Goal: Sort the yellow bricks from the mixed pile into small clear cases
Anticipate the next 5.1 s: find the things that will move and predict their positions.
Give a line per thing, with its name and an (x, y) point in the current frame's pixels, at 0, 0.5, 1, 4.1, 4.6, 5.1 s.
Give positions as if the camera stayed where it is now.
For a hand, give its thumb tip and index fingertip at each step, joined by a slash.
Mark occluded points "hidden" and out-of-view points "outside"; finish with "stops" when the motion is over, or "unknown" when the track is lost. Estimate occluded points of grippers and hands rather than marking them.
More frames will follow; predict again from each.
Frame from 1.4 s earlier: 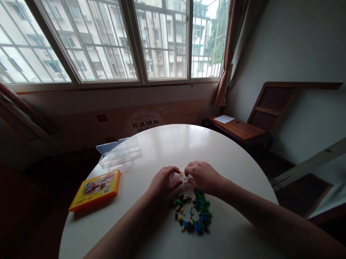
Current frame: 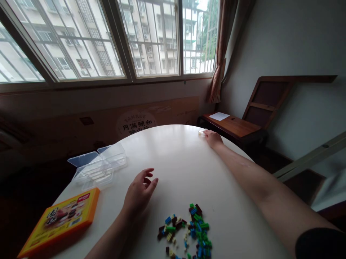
left hand: (158, 178)/(155, 171) (157, 180)/(155, 171) (154, 182)/(155, 177) (156, 182)/(158, 182) (147, 184)/(148, 178) (136, 181)/(127, 171)
right hand: (203, 136)/(204, 132) (209, 134)/(208, 124) (206, 140)/(203, 132) unknown

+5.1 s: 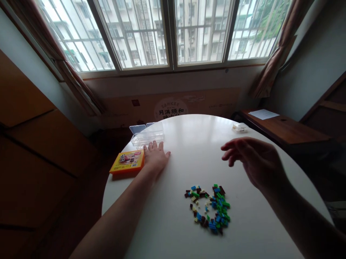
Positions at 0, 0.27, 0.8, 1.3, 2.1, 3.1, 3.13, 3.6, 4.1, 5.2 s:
small clear case with open lid: (143, 140) (143, 140) (175, 145) (182, 146) (199, 159) (204, 163) stops
left hand: (169, 152)/(162, 143) (169, 150)/(162, 143) (192, 161)/(192, 151) (175, 147)/(175, 147) (193, 170)/(193, 173) (191, 194)/(185, 193) (191, 195)/(185, 193) (177, 195)/(176, 195) (188, 179)/(189, 183) (191, 184)/(198, 191)

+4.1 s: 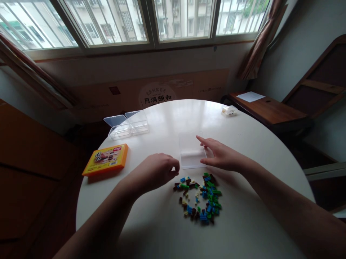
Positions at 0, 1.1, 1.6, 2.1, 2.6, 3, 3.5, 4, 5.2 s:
tiny pale yellow brick: hidden hidden hidden hidden (182, 178) (182, 176) (179, 176) (179, 176) (185, 160)
left hand: (175, 174)/(176, 178) (179, 178)/(187, 184) (181, 180)/(192, 184) (183, 180)/(195, 183) (179, 177)/(184, 185) (178, 178)/(177, 186) (177, 177)/(177, 184) (177, 179)/(177, 187) (179, 158)/(182, 152)

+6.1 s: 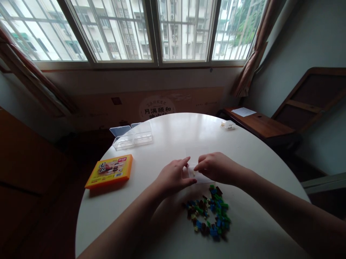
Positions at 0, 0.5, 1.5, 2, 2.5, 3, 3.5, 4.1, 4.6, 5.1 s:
tiny pale yellow brick: hidden hidden hidden hidden hidden hidden (172, 191) (184, 173) (194, 169) (195, 172)
tiny pale yellow brick: (194, 173) (192, 175) (191, 169) stops
left hand: (195, 182)/(192, 159) (195, 183)/(192, 159) (194, 182)/(193, 159) (194, 182)/(192, 159) (194, 182)/(192, 159) (192, 179)/(192, 161) (171, 187)/(174, 185) (184, 175)/(186, 177) (195, 172)/(196, 174) (197, 174)/(196, 176)
right hand: (200, 170)/(196, 175) (197, 172)/(195, 176) (196, 170)/(197, 175) (194, 171)/(197, 175) (194, 171)/(196, 175) (196, 171)/(194, 174) (200, 168)/(195, 169) (204, 166)/(197, 166) (200, 172)/(196, 172) (201, 176)/(197, 175)

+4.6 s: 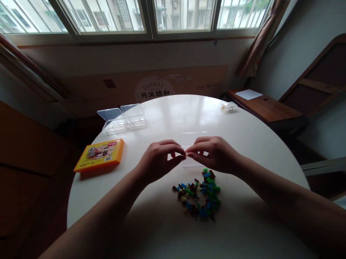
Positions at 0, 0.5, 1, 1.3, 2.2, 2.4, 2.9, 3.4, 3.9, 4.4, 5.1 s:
tiny pale yellow brick: (185, 154) (187, 156) (188, 155) (192, 152) (192, 155) (192, 157) (187, 154) (184, 152) stops
left hand: (185, 156)/(185, 158) (186, 159)/(185, 161) (187, 161)/(185, 159) (184, 156)/(184, 150) (186, 164)/(187, 145) stops

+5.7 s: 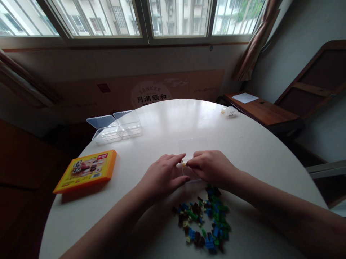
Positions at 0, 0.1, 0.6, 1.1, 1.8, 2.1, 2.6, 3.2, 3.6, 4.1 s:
left hand: (187, 178)/(187, 157) (187, 178)/(187, 157) (187, 178)/(187, 157) (187, 178)/(188, 160) (178, 199)/(175, 200) (184, 213)/(179, 210) (178, 207)/(172, 204) (177, 207)/(169, 203) (176, 205)/(168, 203) (180, 216)/(167, 210)
right hand: (190, 168)/(192, 172) (189, 168)/(193, 173) (190, 169)/(194, 173) (193, 167)/(196, 173) (212, 191)/(215, 202) (211, 201)/(214, 216) (218, 205)/(222, 218) (219, 205)/(223, 218) (220, 210)/(224, 221) (218, 212)/(224, 221)

